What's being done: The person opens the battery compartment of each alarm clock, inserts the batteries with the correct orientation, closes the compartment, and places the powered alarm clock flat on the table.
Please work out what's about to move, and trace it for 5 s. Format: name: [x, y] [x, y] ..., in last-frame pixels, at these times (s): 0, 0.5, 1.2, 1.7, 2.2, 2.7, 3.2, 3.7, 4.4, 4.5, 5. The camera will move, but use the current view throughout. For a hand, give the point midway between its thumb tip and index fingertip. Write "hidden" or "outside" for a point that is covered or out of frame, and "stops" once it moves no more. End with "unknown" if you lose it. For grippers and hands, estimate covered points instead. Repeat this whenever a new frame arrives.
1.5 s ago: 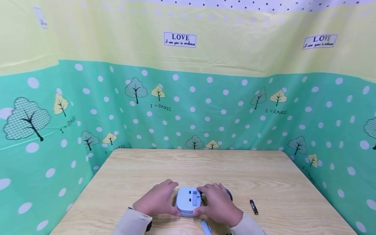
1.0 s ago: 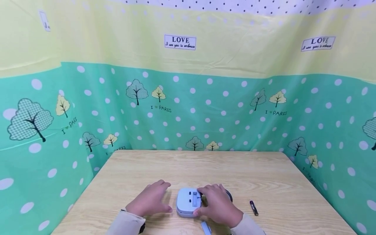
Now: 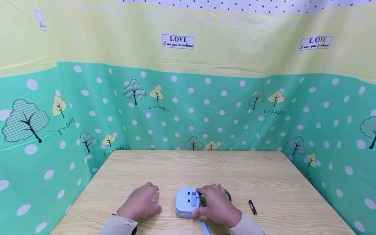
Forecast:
white battery: [153, 201] [153, 201] [154, 203] [153, 206] [153, 206] [156, 203] [158, 200] [162, 198] [167, 195] [168, 195] [171, 194]
left hand: [156, 203] [155, 206] [153, 206] [151, 208] [153, 206] [154, 204] [157, 202] [161, 200] [166, 197] [166, 196] [170, 195]

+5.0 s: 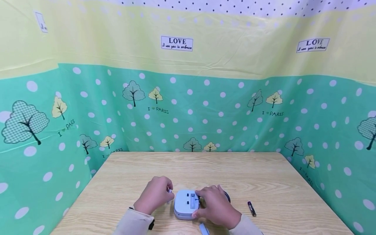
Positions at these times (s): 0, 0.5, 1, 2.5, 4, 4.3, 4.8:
white battery: [170, 195] [173, 193] [178, 192] [188, 193] [192, 195] [193, 197] [193, 199]
left hand: [169, 196] [172, 193] [178, 192] [188, 191] [195, 193] stops

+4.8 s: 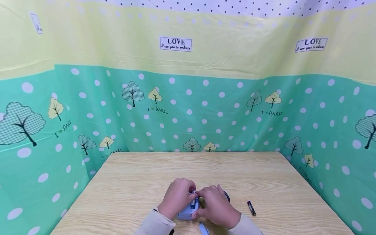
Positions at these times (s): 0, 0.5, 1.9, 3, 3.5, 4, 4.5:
left hand: [195, 194] [195, 195] [193, 197] [190, 208] stops

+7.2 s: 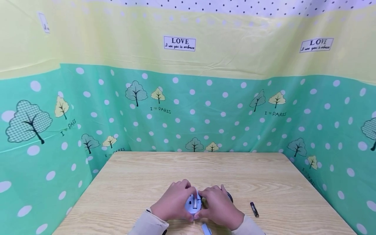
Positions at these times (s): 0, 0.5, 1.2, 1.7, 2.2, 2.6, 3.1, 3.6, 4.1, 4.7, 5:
light blue battery cover: [206, 229] [206, 229] [206, 229] [206, 229] [206, 229] [206, 229] [205, 228] [204, 228] [204, 226] [205, 223] [205, 217]
right hand: [193, 207] [194, 207] [196, 211] [202, 217] [206, 227] [208, 231] [209, 231] [208, 230] [207, 226] [207, 222] [207, 216]

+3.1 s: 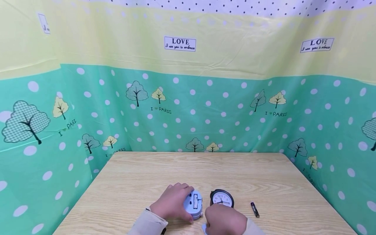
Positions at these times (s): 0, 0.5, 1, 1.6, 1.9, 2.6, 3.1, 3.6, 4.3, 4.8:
light blue battery cover: [205, 228] [204, 228] [205, 227] [206, 223] [206, 217] [204, 209] [202, 204] [200, 201] [197, 200] [195, 200]
right hand: [210, 232] [208, 230] [208, 227] [207, 223] [208, 217] [206, 209] [205, 204] [203, 201] [199, 201] [199, 200]

